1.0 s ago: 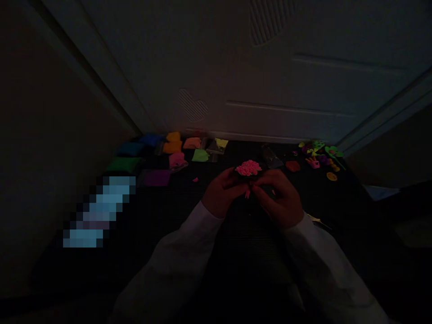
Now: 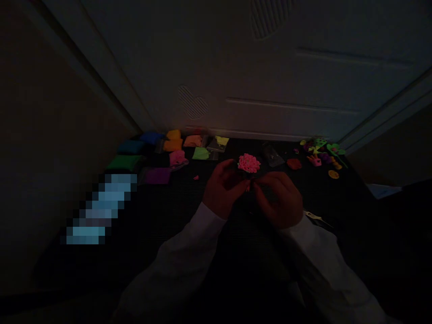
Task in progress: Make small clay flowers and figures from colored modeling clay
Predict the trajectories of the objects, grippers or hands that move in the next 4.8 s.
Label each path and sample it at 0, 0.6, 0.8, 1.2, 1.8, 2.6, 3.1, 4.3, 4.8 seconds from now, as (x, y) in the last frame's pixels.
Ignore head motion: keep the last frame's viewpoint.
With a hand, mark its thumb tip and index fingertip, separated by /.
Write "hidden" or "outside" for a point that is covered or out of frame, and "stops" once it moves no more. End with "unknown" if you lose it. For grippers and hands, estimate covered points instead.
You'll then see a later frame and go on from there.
left hand: (251, 182)/(236, 162) (252, 184)/(242, 163) (251, 184)/(241, 163) (252, 186)/(243, 165) (250, 182)/(248, 168) stops
right hand: (258, 189)/(255, 183) (260, 192)/(256, 183) (261, 193)/(257, 183) (261, 191)/(257, 181) (264, 188)/(258, 181) (266, 186)/(260, 180) (263, 190)/(256, 180) (273, 187)/(270, 178) (260, 192)/(259, 187)

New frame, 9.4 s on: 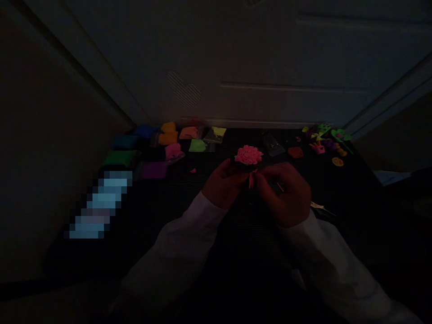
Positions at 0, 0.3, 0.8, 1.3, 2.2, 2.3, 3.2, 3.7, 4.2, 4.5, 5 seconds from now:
left hand: (250, 175)/(247, 158) (251, 175)/(244, 159) (250, 177)/(242, 161) (247, 172)/(245, 159) (246, 172)/(244, 158) (246, 173)/(244, 160) (243, 169)/(241, 157) (245, 169)/(242, 158) stops

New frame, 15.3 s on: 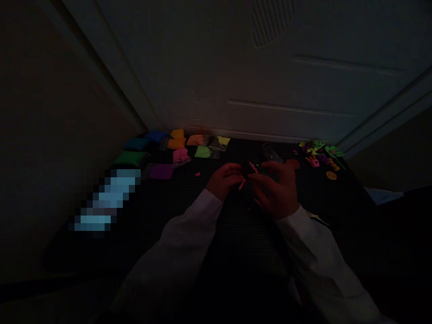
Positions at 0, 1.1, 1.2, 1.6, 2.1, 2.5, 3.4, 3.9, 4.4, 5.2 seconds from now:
pink clay flower bouquet with black wrap and bow: (249, 170) (244, 168) (245, 170) (250, 175) (250, 180) (248, 181) (252, 176) (253, 174) (250, 172) (250, 169)
left hand: (244, 178)/(242, 169) (234, 170)/(236, 161) (233, 171)/(237, 162) (238, 177)/(241, 167) (238, 179)/(244, 170) (236, 180)/(242, 170) (240, 178)/(244, 167) (242, 174)/(244, 165) (238, 171)/(241, 164) (240, 171)/(239, 163)
right hand: (257, 183)/(251, 175) (267, 176)/(267, 162) (270, 180)/(271, 162) (254, 191)/(261, 167) (261, 188)/(261, 169) (260, 187)/(259, 171) (263, 178)/(261, 166) (263, 177)/(262, 165) (272, 171)/(269, 159) (258, 175)/(256, 168)

